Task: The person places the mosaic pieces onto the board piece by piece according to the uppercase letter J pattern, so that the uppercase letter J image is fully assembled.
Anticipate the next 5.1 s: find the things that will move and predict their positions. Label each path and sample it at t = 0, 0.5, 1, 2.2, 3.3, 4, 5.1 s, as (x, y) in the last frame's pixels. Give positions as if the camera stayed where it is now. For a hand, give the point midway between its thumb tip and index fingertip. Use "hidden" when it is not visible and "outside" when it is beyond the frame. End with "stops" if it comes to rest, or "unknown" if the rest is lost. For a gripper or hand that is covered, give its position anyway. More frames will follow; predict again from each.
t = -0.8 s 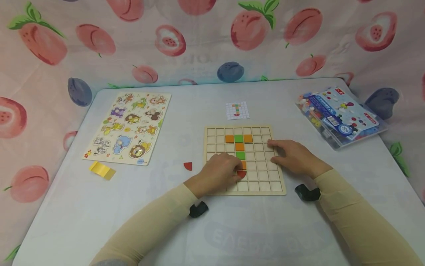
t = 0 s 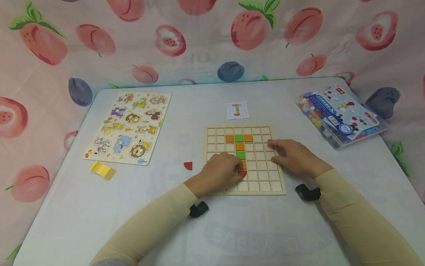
left hand: (242, 173) (244, 171) (243, 171) (219, 165) (196, 166) (193, 166) (200, 167)

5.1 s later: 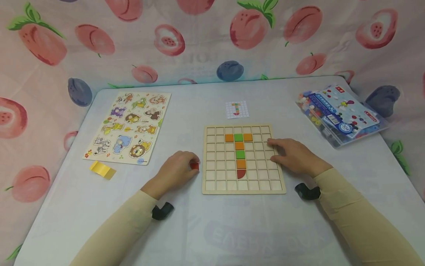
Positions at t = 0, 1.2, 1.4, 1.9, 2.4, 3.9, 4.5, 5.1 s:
red quarter-circle mosaic piece: (195, 166) (201, 166) (204, 167) (207, 168) (212, 169) (225, 173) (228, 174) (231, 173)
left hand: (200, 167) (206, 168) (208, 169) (212, 169) (217, 171) (230, 174) (233, 174) (236, 174)

